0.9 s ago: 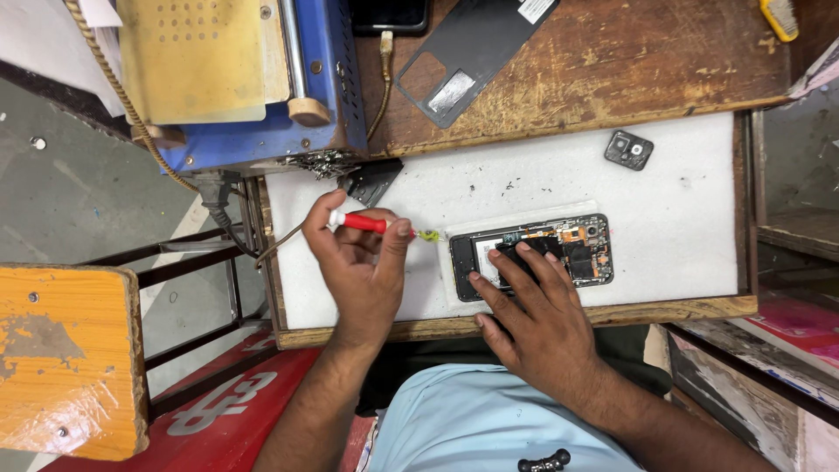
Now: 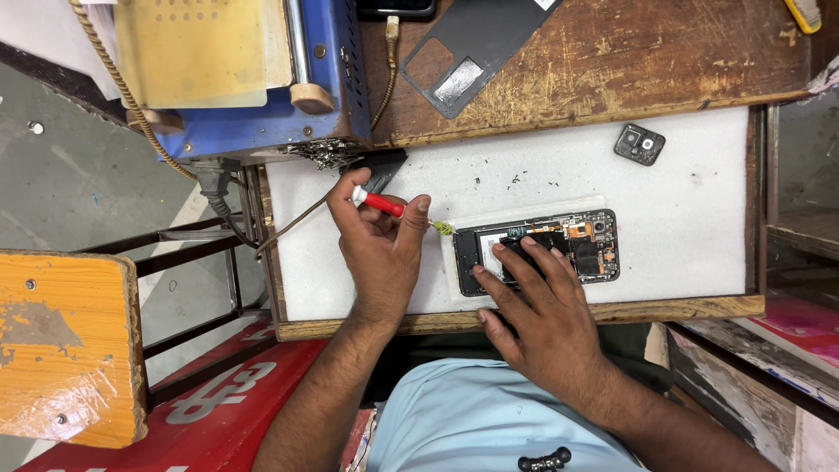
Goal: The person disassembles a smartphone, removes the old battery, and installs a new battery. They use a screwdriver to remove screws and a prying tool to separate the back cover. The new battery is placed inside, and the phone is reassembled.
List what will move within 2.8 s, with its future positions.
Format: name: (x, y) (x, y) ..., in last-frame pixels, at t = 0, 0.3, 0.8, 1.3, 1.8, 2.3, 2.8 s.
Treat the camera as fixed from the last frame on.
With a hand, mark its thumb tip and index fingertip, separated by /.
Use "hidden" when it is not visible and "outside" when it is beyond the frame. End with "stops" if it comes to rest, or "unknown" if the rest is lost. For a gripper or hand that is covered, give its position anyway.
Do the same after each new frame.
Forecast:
red and white screwdriver: (397, 211) (423, 251) (451, 277) (433, 249) (450, 238) hidden hidden
left hand: (422, 202)/(370, 175) (447, 251)/(394, 211) (482, 286)/(431, 241) (467, 257)/(417, 239) (475, 246)/(447, 230) (468, 241)/(493, 202) (476, 234)/(500, 196)
right hand: (484, 314)/(482, 270) (489, 299)/(496, 265) (495, 295)/(501, 287) (481, 306)/(492, 269) (478, 307)/(478, 281) (485, 303)/(460, 289) (470, 299)/(463, 287)

